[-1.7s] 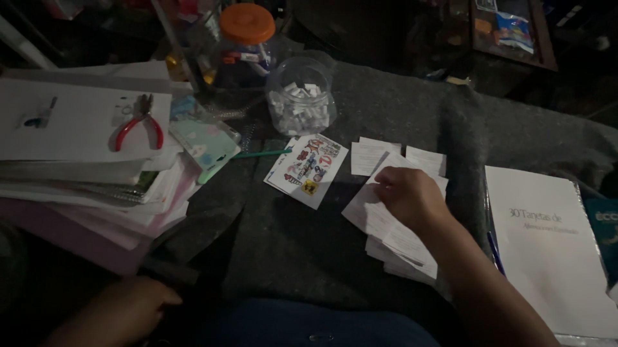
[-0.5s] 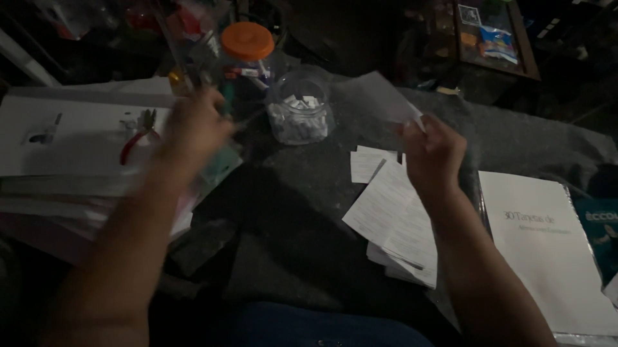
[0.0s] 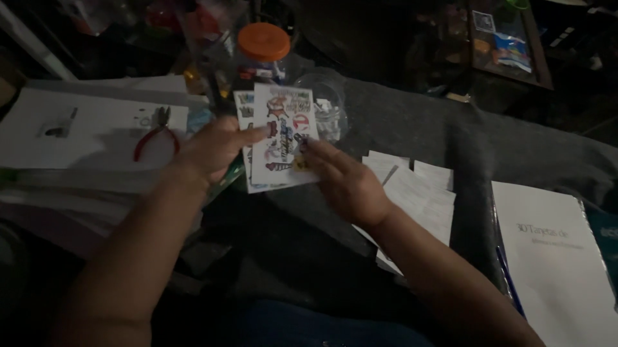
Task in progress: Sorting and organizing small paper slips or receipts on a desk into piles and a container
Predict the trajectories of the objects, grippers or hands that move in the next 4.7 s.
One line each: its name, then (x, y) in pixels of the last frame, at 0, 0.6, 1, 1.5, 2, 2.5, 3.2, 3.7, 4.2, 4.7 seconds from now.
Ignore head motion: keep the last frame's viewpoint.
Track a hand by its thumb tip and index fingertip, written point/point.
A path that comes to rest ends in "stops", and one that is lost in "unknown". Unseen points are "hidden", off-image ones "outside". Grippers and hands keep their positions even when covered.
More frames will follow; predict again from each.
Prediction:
colorful sticker sheets: (278, 137) (159, 132) (170, 133) stops
stack of long white receipts: (417, 212) (417, 212) (417, 212) (419, 221) (419, 228) (426, 226) (432, 209) (519, 175) (402, 185) (379, 210)
small bunch of white paper slips: (382, 164) (382, 164) (382, 164) (382, 164) (394, 174) (387, 172) (393, 172) (386, 153) (383, 128) (395, 157)
left hand: (261, 122)/(262, 138) (133, 108)/(93, 104) (224, 138)/(240, 123) (326, 171)/(324, 165) (390, 188)/(384, 158) (379, 184)/(374, 177) (384, 174)/(379, 169) (365, 155)/(368, 148) (368, 134)/(356, 129) (388, 164)/(383, 165)
right hand: (316, 168)/(309, 160) (365, 182)/(365, 157) (430, 195)/(444, 182) (428, 223)/(457, 207) (413, 220)/(457, 197) (422, 208)/(449, 193) (422, 197)/(454, 177) (493, 174)/(511, 153) (417, 178)/(430, 152) (414, 168)/(433, 149)

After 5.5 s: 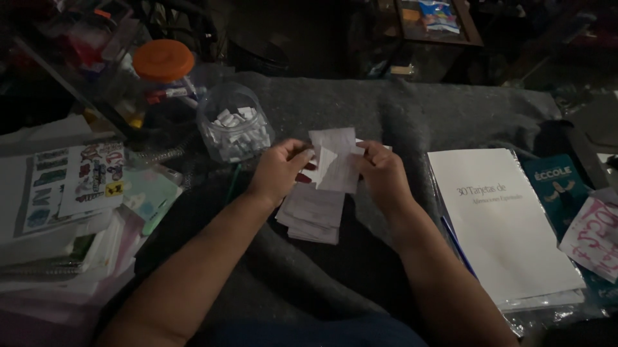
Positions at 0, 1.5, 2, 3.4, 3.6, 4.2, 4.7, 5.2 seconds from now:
small bunch of white paper slips: (333, 159) (320, 176) (316, 147) (313, 146) (308, 141) (323, 138) (340, 145) (336, 161)
small white paper slip: (386, 148) (369, 139) (327, 158) (306, 173) (298, 166) (323, 162) (368, 165) (376, 187)
left hand: (313, 152)/(314, 150) (308, 176)/(313, 165) (304, 154)/(301, 147) (326, 164)/(326, 164) (326, 166)/(322, 168) (321, 165)/(323, 175) (341, 171)/(331, 176) (338, 182)/(319, 188)
right hand: (351, 156)/(353, 146) (376, 141)/(381, 150) (347, 161)/(347, 165) (326, 167)/(345, 153) (320, 172)/(338, 155) (334, 166)/(343, 162) (343, 170)/(357, 171) (359, 195)/(369, 183)

